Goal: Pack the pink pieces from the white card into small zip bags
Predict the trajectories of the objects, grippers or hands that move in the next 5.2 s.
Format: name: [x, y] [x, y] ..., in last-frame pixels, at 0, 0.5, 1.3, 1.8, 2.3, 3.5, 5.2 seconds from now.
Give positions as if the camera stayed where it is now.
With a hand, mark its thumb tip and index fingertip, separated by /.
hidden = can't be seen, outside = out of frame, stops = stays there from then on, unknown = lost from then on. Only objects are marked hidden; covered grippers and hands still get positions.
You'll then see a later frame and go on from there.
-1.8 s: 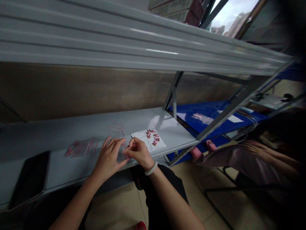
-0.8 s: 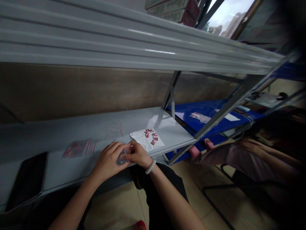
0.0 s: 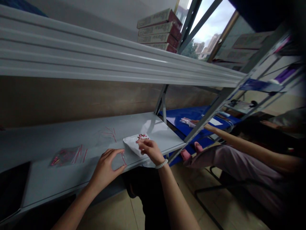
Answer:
small pink piece: hidden hidden [145, 147] [127, 151] [125, 150] [127, 150] hidden
right hand: [138, 145]/[136, 145] [151, 147]/[149, 148] [149, 147]/[147, 147] [129, 150]/[128, 149] [127, 149]/[126, 149] [129, 151]/[129, 149] unknown

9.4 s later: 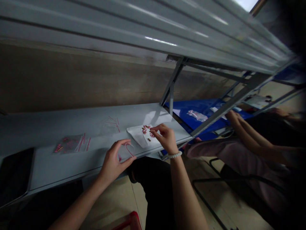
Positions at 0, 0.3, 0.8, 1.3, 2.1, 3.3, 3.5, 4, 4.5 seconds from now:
small clear zip bag with red seal: [125, 152] [125, 152] [124, 152] [125, 150] [109, 145] [106, 147] [106, 146] [103, 152] [102, 151]
left hand: [133, 156]/[131, 142] [133, 155]/[130, 142] [132, 154]/[129, 141] [131, 152]/[128, 141] [120, 143]/[113, 133] [103, 139]/[104, 140] [103, 140]/[104, 141] [109, 145]/[111, 147] [107, 143]/[108, 146]
right hand: [149, 133]/[148, 133] [151, 139]/[151, 139] [149, 140]/[148, 141] [135, 143]/[134, 142] [117, 142]/[121, 136] [119, 140]/[121, 142] [120, 140]/[119, 139] [110, 146]/[111, 145] [108, 142]/[110, 143]

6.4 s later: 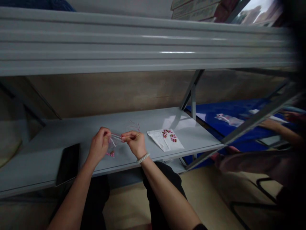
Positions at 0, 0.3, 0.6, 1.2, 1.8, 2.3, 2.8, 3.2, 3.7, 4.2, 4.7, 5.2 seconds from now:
small clear zip bag with red seal: [113, 145] [101, 141] [103, 143] [105, 142] stops
small clear zip bag with red seal: hidden hidden hidden [132, 130] [131, 131] [130, 136] [146, 135] [153, 135] [141, 139] [138, 145] [138, 151] [139, 152]
left hand: [109, 134]/[109, 135] [102, 130]/[102, 132] [109, 135]/[110, 137] [128, 132]/[129, 130] [135, 146]/[139, 144] [132, 135]/[129, 129] [131, 145]/[132, 143] [134, 139]/[135, 135] [132, 138]/[133, 135] [139, 147]/[137, 150] [138, 152]/[137, 157] [136, 151]/[135, 155]
right hand: [120, 137]/[121, 136] [109, 141]/[108, 137] [112, 145]/[109, 143] [139, 130]/[136, 128] [138, 131]/[137, 130] [139, 139]/[137, 133] [153, 138]/[152, 140] [155, 139]/[155, 138] [145, 140]/[144, 141] [135, 148]/[137, 150] [137, 153]/[139, 155] [140, 149]/[142, 151]

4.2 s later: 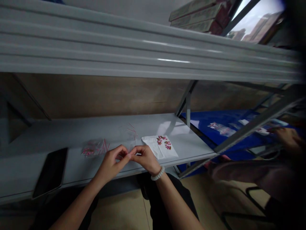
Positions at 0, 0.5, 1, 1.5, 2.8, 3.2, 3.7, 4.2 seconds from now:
small clear zip bag with red seal: [130, 152] [130, 158] [131, 159] [129, 159] stops
left hand: [132, 154]/[129, 158] [130, 159]/[129, 165] [128, 158]/[127, 163] [133, 165]/[133, 144] [132, 163]/[136, 146] [129, 162]/[132, 152] [133, 165]/[134, 155] [134, 166]/[136, 149]
right hand: [127, 156]/[129, 158] [129, 161]/[130, 163] [133, 156]/[134, 159] [131, 157]/[132, 154] [130, 161]/[130, 160] [134, 158]/[132, 157] [128, 161]/[128, 159] [128, 161]/[126, 158]

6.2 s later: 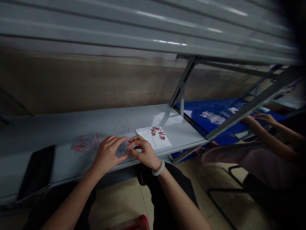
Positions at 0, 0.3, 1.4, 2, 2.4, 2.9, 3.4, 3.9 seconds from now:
small clear zip bag with red seal: [123, 148] [126, 147] [128, 148] [131, 147] stops
left hand: [126, 151]/[128, 140] [130, 150]/[131, 138] [132, 151]/[133, 139] [136, 149]/[135, 137] stops
right hand: [127, 150]/[126, 150] [152, 132]/[151, 131] [155, 134]/[153, 133] [139, 145]/[138, 144] [143, 136]/[142, 136] [155, 137]/[156, 137] [137, 145]/[137, 143] [139, 140]/[139, 138]

